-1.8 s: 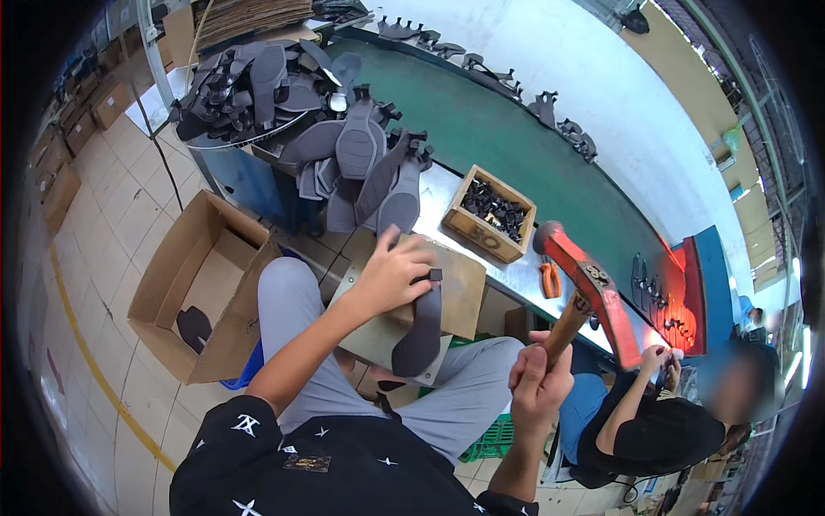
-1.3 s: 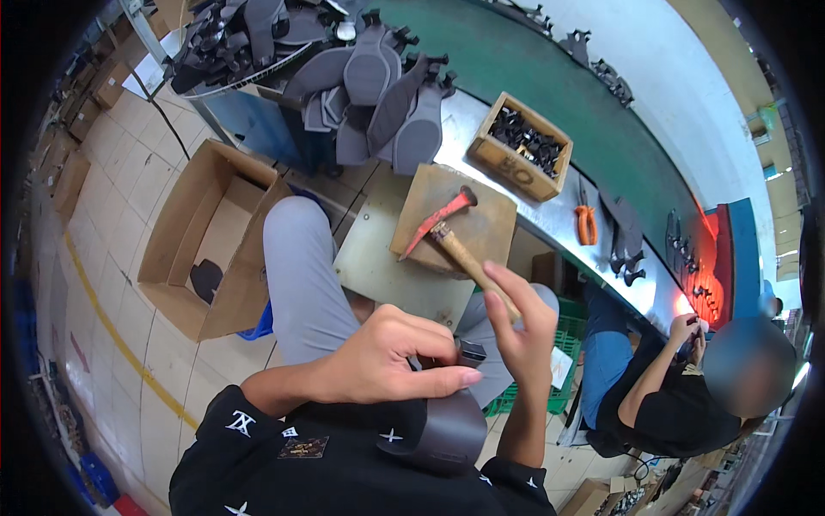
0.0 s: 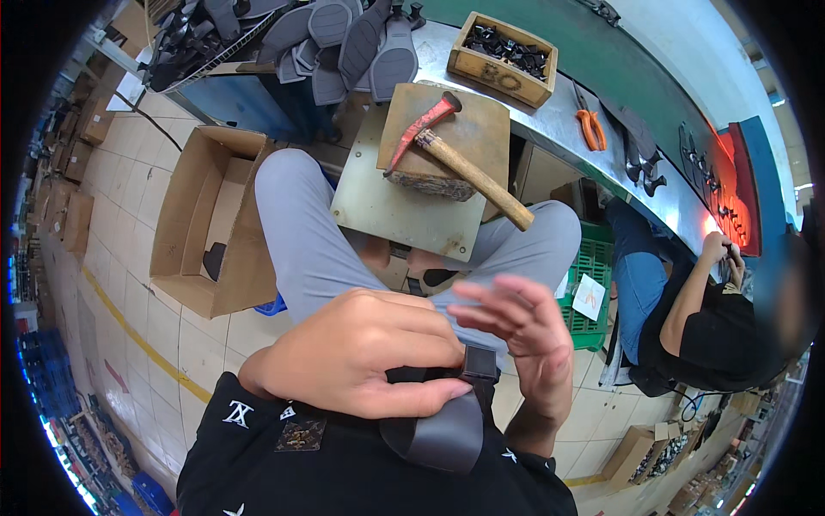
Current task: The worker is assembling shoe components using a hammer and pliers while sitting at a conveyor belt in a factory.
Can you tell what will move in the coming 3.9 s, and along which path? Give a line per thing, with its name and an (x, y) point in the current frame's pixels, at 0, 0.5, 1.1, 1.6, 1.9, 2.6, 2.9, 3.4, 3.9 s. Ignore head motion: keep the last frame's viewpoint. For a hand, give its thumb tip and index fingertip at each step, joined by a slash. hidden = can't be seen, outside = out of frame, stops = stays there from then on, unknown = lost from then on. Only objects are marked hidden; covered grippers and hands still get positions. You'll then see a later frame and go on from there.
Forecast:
dark gray heeled shoe sole: (451, 415) (502, 348) (597, 296) (581, 287) stops
small bunch of gray heeled soles: (638, 144) (638, 144) (638, 144) (621, 129) (655, 156) outside outside outside outside
left hand: (449, 395)/(453, 371) (520, 304)/(506, 292) (530, 239)/(532, 215) (485, 217)/(490, 209) (478, 208)/(488, 204) (366, 81)/(315, 95) (325, 62)/(297, 78) (309, 107)/(300, 110) (306, 119)/(304, 117)
right hand: (559, 372)/(493, 281) (493, 403)/(497, 363) (597, 269)/(617, 272) (615, 163)/(632, 155) (652, 175)/(666, 177) outside (332, 20)/outside outside outside

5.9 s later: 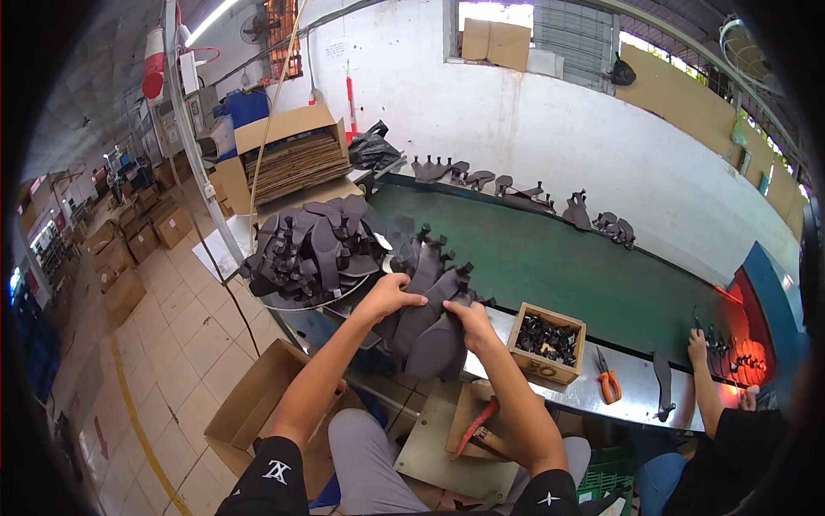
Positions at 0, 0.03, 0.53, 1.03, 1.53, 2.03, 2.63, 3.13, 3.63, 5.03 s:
red-headed hammer with wooden handle: (487, 437) (487, 437) (487, 437) (487, 437) (487, 437) (487, 437) (487, 437) (487, 437) (487, 437) (604, 495)
large bunch of gray heeled soles: (425, 303) (423, 302) (406, 308) (384, 282) (329, 209) (317, 219) stops
few stacked gray heeled soles: (445, 342) (443, 341) (444, 346) (467, 332) (472, 344) (469, 348) (458, 338) stops
dark gray heeled shoe sole: hidden hidden hidden hidden hidden hidden hidden (415, 318) (593, 371) (498, 442)
left hand: (423, 303)/(410, 296) (420, 301)/(408, 294) (396, 300)/(389, 300) (374, 273)/(367, 271) (307, 194)/(313, 199) (286, 215)/(282, 221) (398, 323)/(389, 304) (432, 335)/(416, 309) (572, 411)/(582, 352) (537, 327)/(541, 324)
right hand: (446, 302)/(449, 304) (445, 301)/(447, 302) (440, 320)/(462, 320) (469, 300)/(478, 308) (472, 315)/(482, 321) (467, 322)/(479, 325) (457, 316)/(465, 309) (619, 335)/(632, 332) (602, 385)/(594, 375) (579, 493)/(577, 489)

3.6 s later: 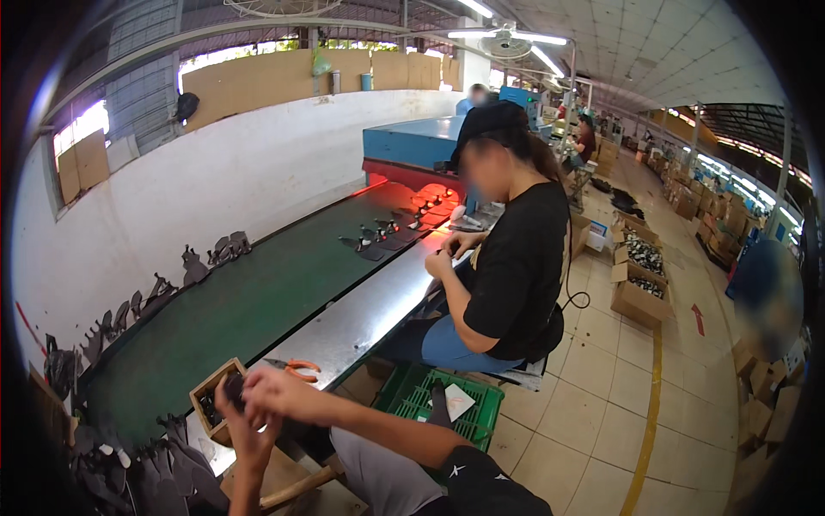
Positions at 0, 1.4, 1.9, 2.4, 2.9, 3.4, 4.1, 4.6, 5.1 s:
red-headed hammer with wooden handle: (281, 497) (404, 427) (323, 395) (268, 444) (262, 439) (253, 454) (243, 442) (251, 449) (265, 472)
dark gray heeled shoe sole: (237, 393) (265, 493) (265, 493) (265, 493) (279, 494) (304, 490) (299, 492) (302, 493) (306, 489)
small black heel tip: hidden hidden (263, 406) (274, 473) (257, 455) (253, 463) (255, 463) (257, 464) (270, 485)
left hand: (277, 424)/(228, 385) (232, 382)/(232, 377) (263, 425)/(253, 415) (278, 486)/(263, 481) (255, 465)/(229, 456) (264, 471)/(253, 466) (262, 469)/(250, 460) (267, 474)/(252, 461) (280, 480)/(244, 462)
right hand: (256, 394)/(253, 389) (393, 441)/(390, 440) (316, 416)/(306, 411) (275, 471)/(270, 461) (265, 459)/(259, 451) (257, 462)/(249, 454) (263, 462)/(255, 450) (276, 469)/(258, 448) (290, 481)/(277, 467)

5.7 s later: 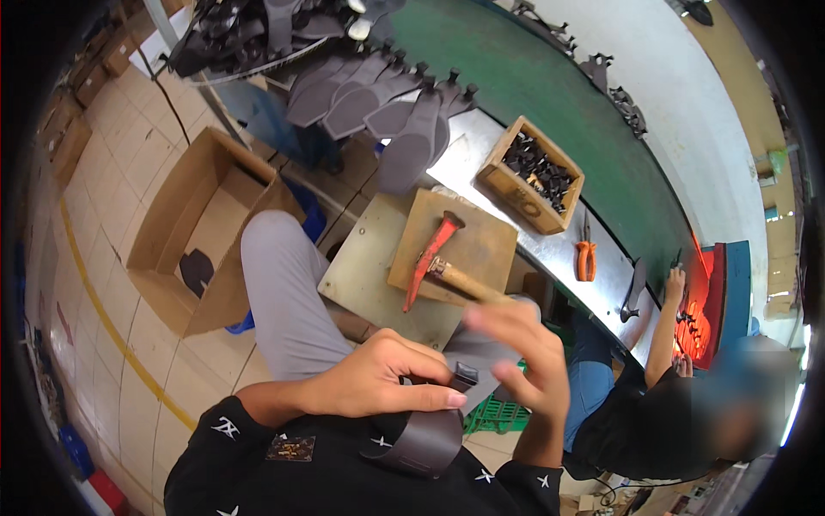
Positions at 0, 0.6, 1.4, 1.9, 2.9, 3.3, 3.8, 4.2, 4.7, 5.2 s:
red-headed hammer with wooden handle: (460, 280) (460, 280) (460, 280) (460, 280) (460, 280) (458, 287) (521, 291) (522, 291) (485, 260) (450, 281)
dark gray heeled shoe sole: (432, 430) (416, 498) outside (427, 502) (420, 451) (398, 387) (467, 277) (471, 275) (445, 401) (443, 474)
small black heel tip: (465, 374) (475, 484) (478, 494) (471, 444) (463, 393) (440, 325) (474, 221) (470, 227) (477, 342) (476, 411)
left hand: (458, 405)/(444, 397) (442, 493)/(447, 491) (449, 505)/(442, 500) (445, 472)/(440, 460) (459, 419)/(438, 410) (439, 336)/(435, 341) (461, 233)/(462, 211) (457, 255)/(458, 213) (466, 363)/(470, 359) (457, 439)/(438, 437)
right hand: (474, 351)/(479, 305) (478, 493)/(472, 461) (476, 495)/(474, 471) (522, 391)/(492, 369) (466, 379)/(483, 344) (474, 315)/(495, 302) (509, 331)/(513, 318) (519, 327)/(521, 316) (499, 303)/(509, 270) (483, 416)/(476, 392)

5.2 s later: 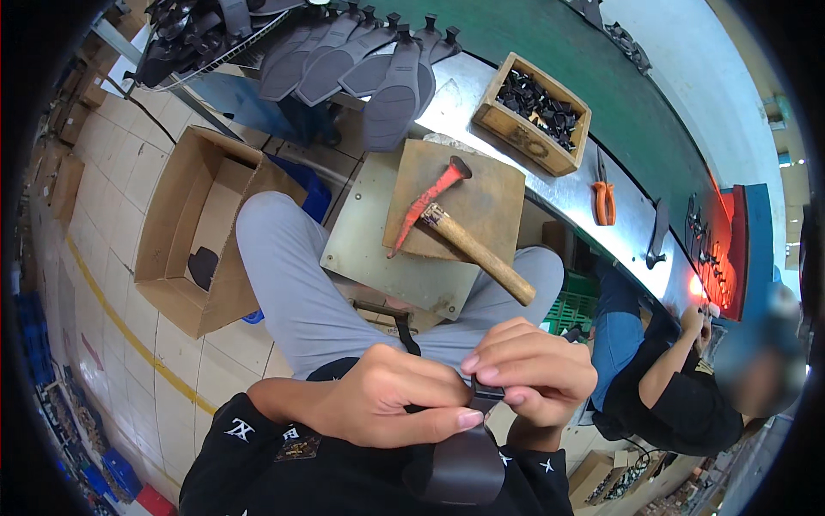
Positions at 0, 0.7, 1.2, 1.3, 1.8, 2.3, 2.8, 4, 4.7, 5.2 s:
red-headed hammer with wooden handle: (454, 232) (454, 232) (454, 232) (454, 232) (454, 232) (450, 238) (549, 369) (619, 359) (570, 199) (481, 175)
dark gray heeled shoe sole: (464, 451) (467, 427) (334, 60) (357, 41) (367, 61) stops
dark gray heeled shoe sole: (659, 231) (659, 231) (654, 236) (655, 239) (515, 213) (409, 267) (494, 237) (494, 237) (445, 218) (451, 248)
small black heel tip: (487, 388) (507, 376) hidden hidden hidden hidden hidden hidden hidden hidden
small black heel tip: hidden hidden hidden hidden hidden hidden hidden (569, 320) (503, 188) (445, 178)
left hand: (467, 422)/(447, 419) (493, 405)/(484, 394) outside outside unknown
right hand: (495, 394)/(484, 366) (507, 384)/(520, 366) (651, 251)/(662, 260) (652, 246)/(652, 255) (554, 237)/(556, 193) (477, 284)/(503, 245) (533, 354)/(531, 347) (558, 333)/(584, 286) (513, 205)/(518, 197) (485, 194)/(485, 168)

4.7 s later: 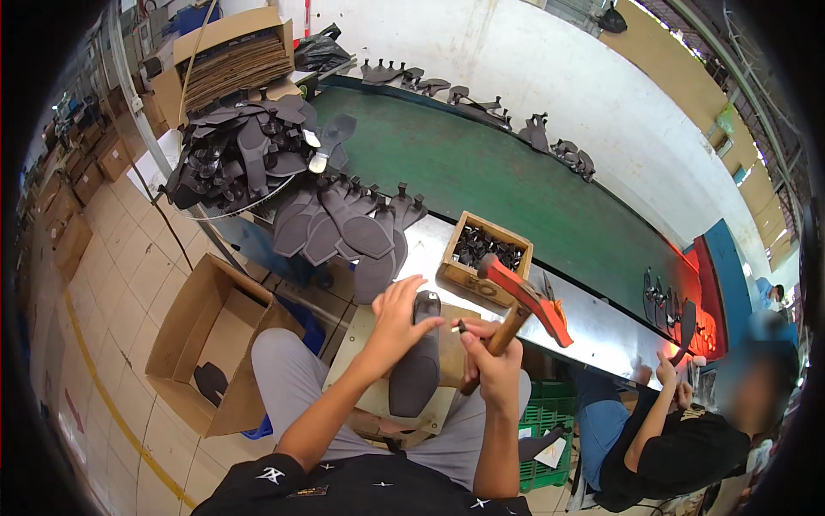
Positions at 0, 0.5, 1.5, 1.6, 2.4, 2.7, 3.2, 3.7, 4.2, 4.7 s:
red-headed hammer with wooden handle: (511, 325) (445, 317) (469, 339) (471, 338) (440, 354) (441, 358) (441, 358) (441, 358) (441, 358) hidden
dark gray heeled shoe sole: (419, 352) (426, 374) (424, 371) (424, 375) (416, 439) (420, 445) (432, 465) (587, 434) (621, 420) hidden
dark gray heeled shoe sole: hidden hidden hidden hidden hidden hidden hidden (617, 329) (617, 329) (434, 337)
small black heel tip: (459, 326) (419, 322) hidden hidden (452, 427) (464, 452) (476, 468) (538, 396) hidden hidden
left hand: (442, 314)/(424, 288) (436, 331)/(434, 314) (438, 345)/(416, 284) (437, 347)/(409, 280) (448, 446)/(436, 445) (459, 468)/(471, 478) (453, 492)/(474, 491) (542, 418)/(557, 397) outside (470, 366)/(481, 327)
right hand: (467, 338)/(470, 331) (449, 331)/(446, 313) (480, 365)/(492, 333) (482, 364)/(492, 331) (451, 381)/(448, 353) (488, 453)/(443, 443) (503, 464)/(450, 470) (522, 456)/(516, 438) (601, 346)/(611, 344) (513, 384)/(494, 364)

